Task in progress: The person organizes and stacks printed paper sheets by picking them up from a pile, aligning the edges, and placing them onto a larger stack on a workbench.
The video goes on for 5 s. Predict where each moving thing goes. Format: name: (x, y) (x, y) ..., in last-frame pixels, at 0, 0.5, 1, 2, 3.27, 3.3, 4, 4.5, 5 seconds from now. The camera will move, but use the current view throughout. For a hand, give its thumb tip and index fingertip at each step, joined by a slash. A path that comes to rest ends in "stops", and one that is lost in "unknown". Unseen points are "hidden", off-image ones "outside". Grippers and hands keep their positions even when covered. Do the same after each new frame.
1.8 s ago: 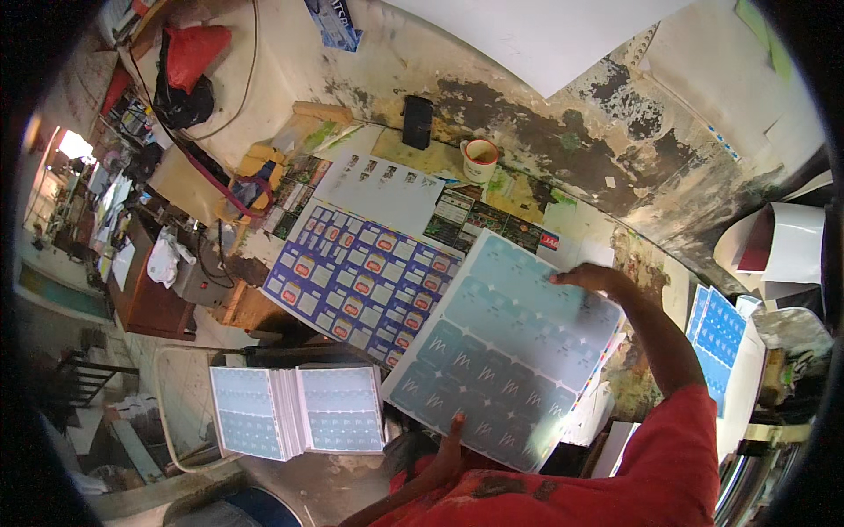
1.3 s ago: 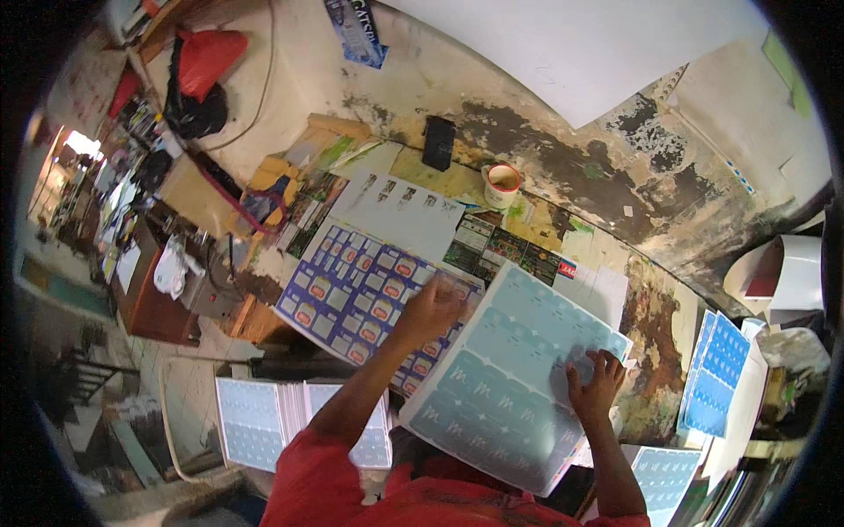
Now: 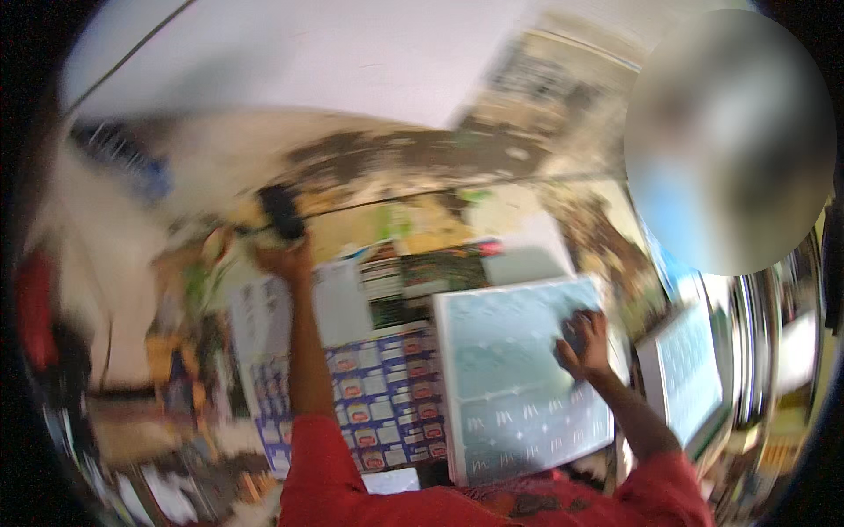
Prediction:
batch of teal printed sheets: hidden hidden hidden hidden hidden hidden (539, 373) (537, 376) (565, 391)
black smartphone: (281, 211) (327, 217) (648, 487) hidden hidden hidden hidden hidden hidden
left hand: (302, 228)/(251, 237) (373, 239)/(340, 233) (608, 511)/(636, 470) (455, 490)/(434, 480) (481, 467)/(453, 445) (481, 466)/(453, 444) (458, 459)/(448, 449) (469, 462)/(446, 455) (551, 452)/(554, 441)
right hand: (561, 343)/(570, 324) (542, 336)/(561, 308) (645, 487)/(639, 481) (665, 491)/(669, 487) (607, 409)/(619, 388) (606, 408)/(618, 389) (617, 401)/(615, 390) (609, 411)/(605, 406) (577, 445)/(599, 417)

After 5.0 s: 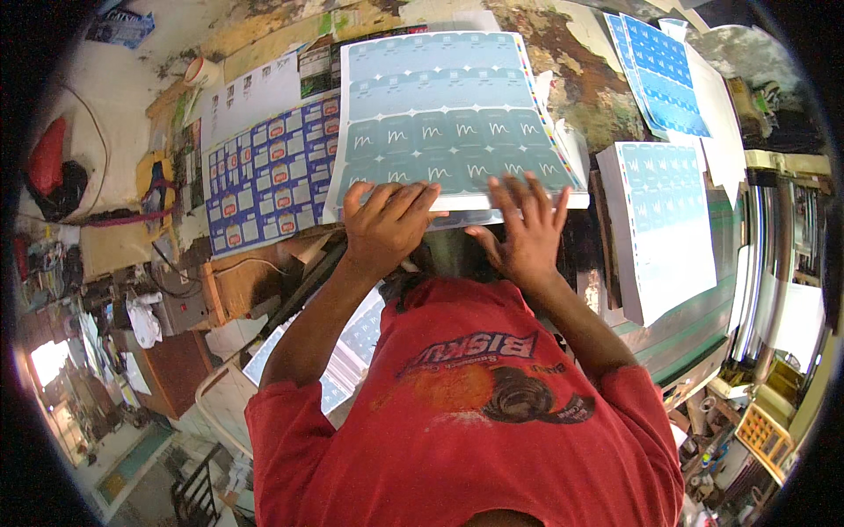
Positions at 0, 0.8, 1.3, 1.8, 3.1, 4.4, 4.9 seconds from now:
batch of teal printed sheets: (446, 125) (439, 122) (444, 145) outside (423, 131) (408, 100) (418, 124)
left hand: (437, 213)/(434, 188) (437, 200)/(417, 199) (371, 267)/(357, 241) (159, 50)/(182, 55) (371, 124)/(356, 79) (387, 114)/(363, 118) (405, 199)/(378, 207)
right hand: (480, 221)/(503, 179) (468, 197)/(487, 195) (548, 250)/(560, 222) (685, 22)/(674, 12) (477, 94)/(471, 63) (449, 105)/(478, 105) (453, 195)/(480, 189)

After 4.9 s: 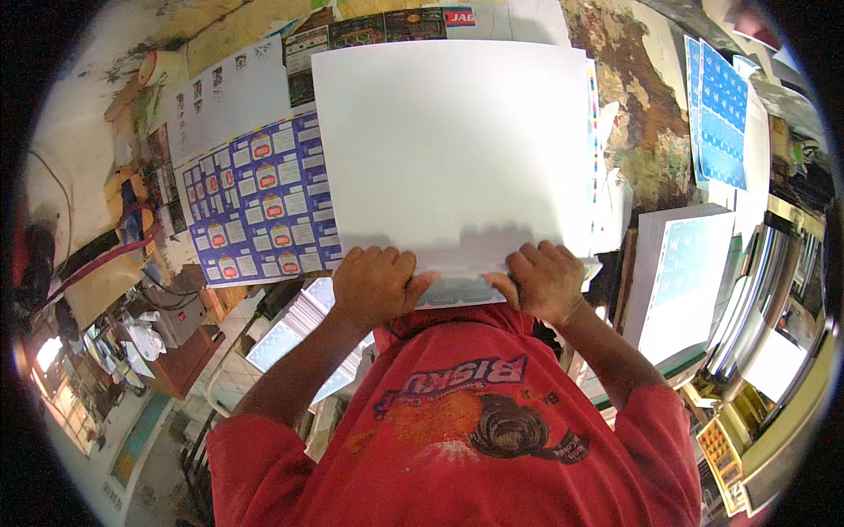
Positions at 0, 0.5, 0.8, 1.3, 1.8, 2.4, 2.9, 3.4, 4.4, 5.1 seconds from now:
batch of teal printed sheets: (452, 169) (456, 160) (517, 297) (457, 197) (459, 200) (459, 181) (458, 187) (423, 166) (540, 155) (682, 267)
left hand: (434, 275)/(399, 272) (433, 239)/(399, 249) (360, 322)/(262, 285) (420, 71)/(375, 96) (369, 104)/(361, 96) (373, 137)/(366, 92) (331, 232)/(324, 225) (334, 323)/(325, 298) (385, 171)/(370, 145) (719, 237)/(718, 195)
right hand: (489, 278)/(519, 271) (496, 242)/(522, 239) (735, 355)/(723, 272) (530, 86)/(549, 88) (551, 94)/(538, 87) (534, 150)/(540, 90) (552, 79)/(563, 79) (563, 69)/(572, 49) (650, 227)/(653, 220) (682, 242)/(688, 238)

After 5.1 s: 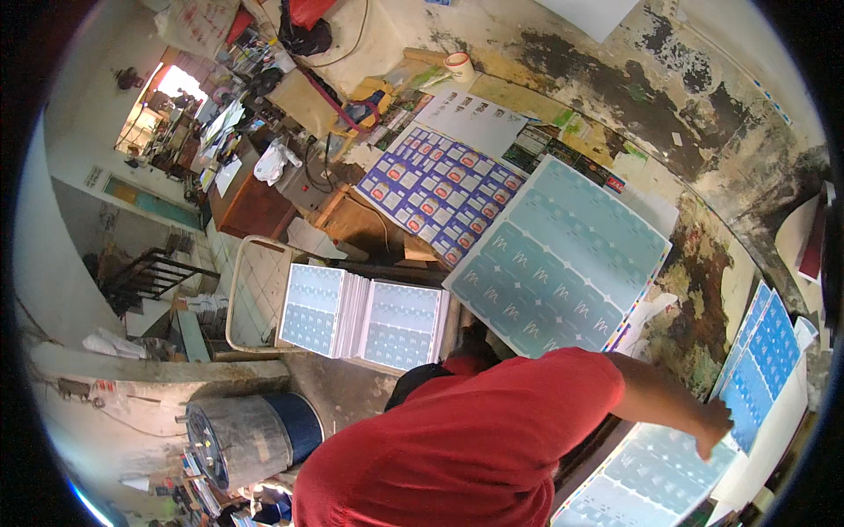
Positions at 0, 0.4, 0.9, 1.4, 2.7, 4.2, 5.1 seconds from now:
batch of teal printed sheets: hidden hidden hidden hidden (551, 273) (551, 263) (564, 256)
left hand: (699, 462)/(719, 428) (626, 429)/(667, 420) (644, 395)/(683, 398) (588, 354)/(622, 302) (433, 267)/(444, 263) (481, 314)/(494, 300) (501, 303)/(493, 285)
right hand: (662, 462)/(669, 467) outside outside outside (549, 402)/(556, 392) (503, 348)/(539, 343) (520, 325)/(537, 334)

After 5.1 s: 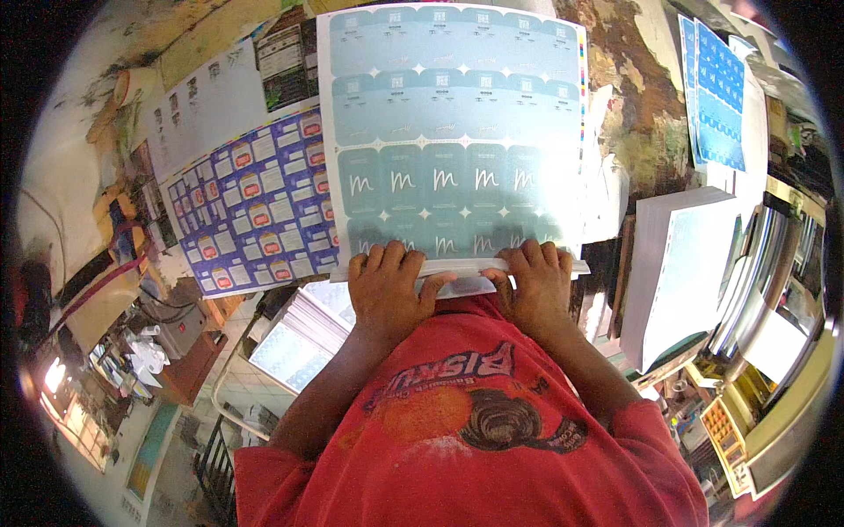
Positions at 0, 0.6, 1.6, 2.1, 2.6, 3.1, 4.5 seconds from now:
batch of teal printed sheets: (455, 148) (459, 161) (487, 216) (464, 191) (464, 163) (463, 190) (446, 141)
left hand: (450, 277)/(419, 262) (451, 299)/(421, 273) (156, 95)/(188, 97) (348, 106)/(353, 101) (400, 159)/(380, 94) (374, 136)/(339, 90) (440, 159)/(394, 173)
right hand: (487, 273)/(507, 257) (489, 297)/(512, 266) (751, 137)/(720, 109) (557, 99)/(539, 80) (528, 138)/(532, 77) (537, 111)/(545, 84) (489, 157)/(527, 154)

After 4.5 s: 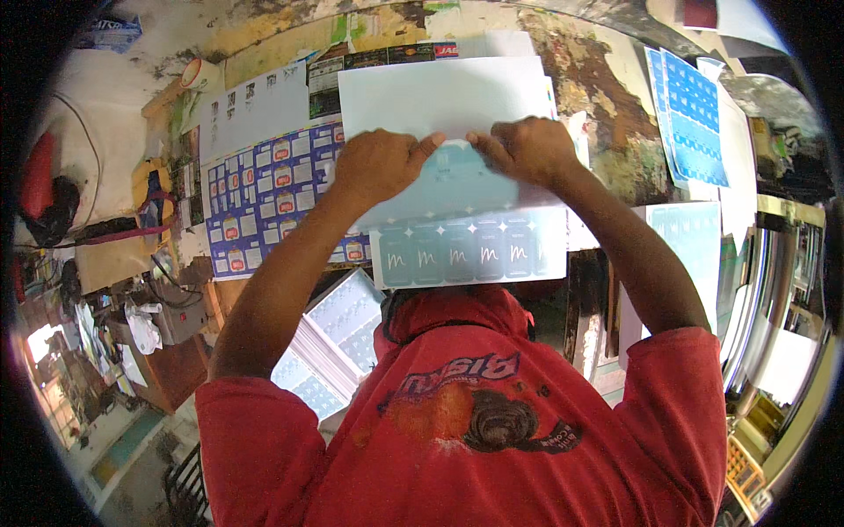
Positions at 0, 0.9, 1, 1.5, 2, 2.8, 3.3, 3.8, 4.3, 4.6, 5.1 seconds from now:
batch of teal printed sheets: (444, 138) (448, 159) (447, 158) (438, 123) (450, 189) (449, 153) (448, 184) (457, 195) (414, 132) (471, 152) (565, 162)
left hand: (439, 147)/(404, 167) (450, 224)/(419, 237) (448, 218)/(418, 232) (408, 24)/(339, 103) (421, 94)/(386, 111) (385, 129)/(379, 100) (375, 123)/(357, 99) (412, 309)/(415, 304) (277, 245)/(271, 223) (304, 201)/(301, 179) (406, 117)/(385, 115)
right hand: (475, 147)/(509, 155) (481, 222)/(505, 223) (482, 217)/(507, 217) (508, 13)/(555, 65) (526, 102)/(535, 106) (506, 133)/(508, 96) (523, 121)/(519, 97) (473, 103)/(487, 83) (582, 165)/(581, 153) (587, 206)/(597, 180) (647, 240)/(635, 231)

